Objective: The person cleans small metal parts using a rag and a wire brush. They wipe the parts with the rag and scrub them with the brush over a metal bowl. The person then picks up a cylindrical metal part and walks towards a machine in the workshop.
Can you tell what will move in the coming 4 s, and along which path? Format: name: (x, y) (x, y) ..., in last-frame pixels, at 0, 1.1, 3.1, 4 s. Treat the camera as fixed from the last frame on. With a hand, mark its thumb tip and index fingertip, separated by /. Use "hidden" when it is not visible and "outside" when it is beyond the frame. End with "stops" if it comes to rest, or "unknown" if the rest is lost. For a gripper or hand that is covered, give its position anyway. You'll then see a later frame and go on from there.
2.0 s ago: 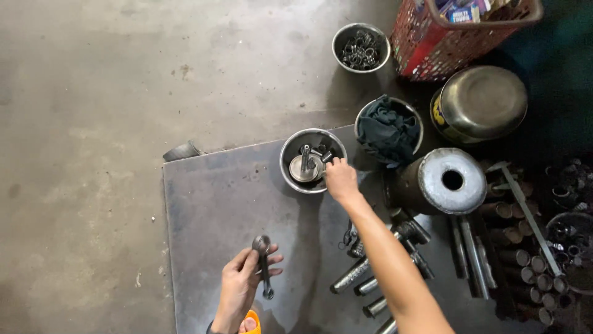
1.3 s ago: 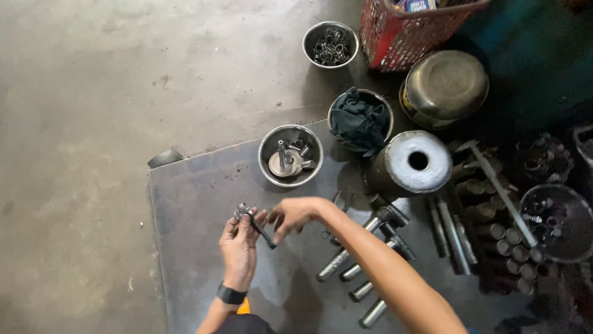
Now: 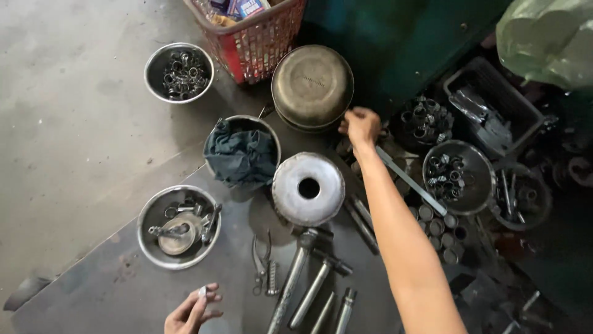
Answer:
small needle bearing cage: (203, 292) (123, 323) (213, 296) (166, 306)
shallow steel dish: (312, 86) (227, 319) (221, 288) (221, 288)
dark metal tube: hidden hidden (349, 249) (210, 286)
left hand: (200, 298)/(210, 290) (108, 331)/(124, 312) (232, 327)/(223, 298) (184, 312)/(174, 303)
right hand: (347, 112)/(349, 110) outside (372, 250)/(369, 235) (219, 295)/(203, 278)

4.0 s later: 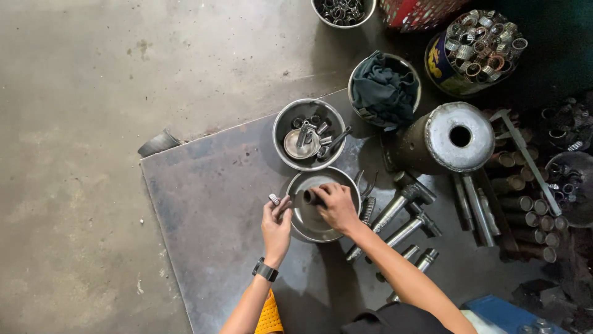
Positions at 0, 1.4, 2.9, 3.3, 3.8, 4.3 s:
small needle bearing cage: (274, 199) (273, 197) hidden (413, 202) hidden hidden
dark metal tube: (315, 197) (316, 196) (573, 250) outside hidden hidden
metal pliers: (365, 185) (365, 185) (365, 185) (365, 185) (365, 185) (395, 179)
left hand: (289, 209)/(280, 199) (282, 208)/(279, 199) (466, 227)/(477, 207) (416, 211)/(415, 196) (308, 156)/(306, 152) (298, 127)/(293, 127)
right hand: (319, 209)/(313, 187) (317, 212)/(312, 193) (562, 241)/(581, 243) (573, 237)/(578, 236) (378, 193)/(360, 177) (397, 192)/(401, 183)

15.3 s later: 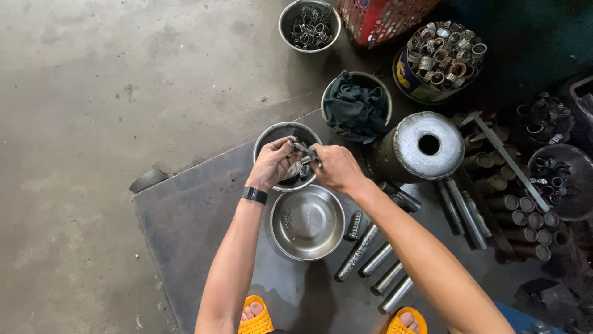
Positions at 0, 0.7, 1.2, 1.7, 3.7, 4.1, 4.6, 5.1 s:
small needle bearing cage: (293, 141) (296, 142) (279, 141) (278, 139) hidden hidden hidden hidden
metal pliers: (310, 153) (315, 148) (330, 158) (345, 178) hidden (375, 195) stops
olive-grey rag: hidden hidden hidden hidden hidden (484, 62) (410, 85) (415, 129)
left hand: (288, 142)/(295, 140) (286, 136)/(295, 134) (278, 133)/(279, 130) (277, 132)/(278, 132) (548, 8)/outside outside (479, 33)/(486, 31) (452, 25)/(435, 17)
right hand: (314, 161)/(316, 156) (322, 159)/(317, 142) (333, 168)/(338, 165) (351, 188)/(355, 189) unknown

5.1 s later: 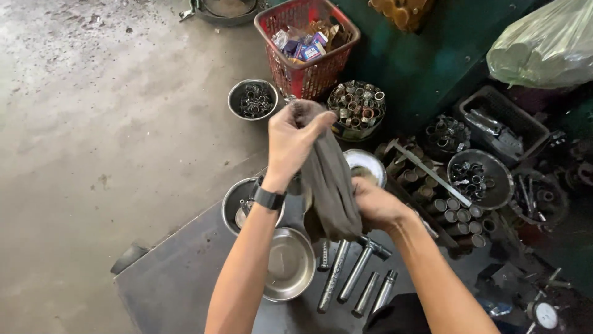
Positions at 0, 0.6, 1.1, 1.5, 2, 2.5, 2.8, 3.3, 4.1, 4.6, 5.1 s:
small needle bearing cage: hidden (316, 130) (350, 162) (344, 157) (365, 150) (386, 143) (417, 135) (376, 141) (350, 151) (352, 157) (333, 159)
olive-grey rag: (329, 181) (319, 189) (355, 189) (351, 190) (354, 186) (363, 180) (368, 175) (360, 179) (355, 186) (359, 188) (353, 184)
left hand: (326, 114)/(317, 109) (312, 144)/(311, 133) (348, 171)/(349, 164) (333, 162)/(341, 156) (347, 167)/(344, 143) (345, 165)/(341, 167) (336, 158)/(336, 155) (327, 145)/(331, 137) (343, 157)/(347, 156) (348, 163)/(353, 161) (328, 165)/(326, 160)
right hand: (342, 186)/(330, 178) (358, 166)/(344, 152) (363, 165)/(353, 164) (357, 166)/(350, 161) (364, 166)/(353, 164) (401, 142)/(379, 149) (434, 145)/(411, 136) (394, 158)/(383, 156) (353, 168)/(354, 158) (366, 161)/(362, 156) (354, 179)/(361, 162)

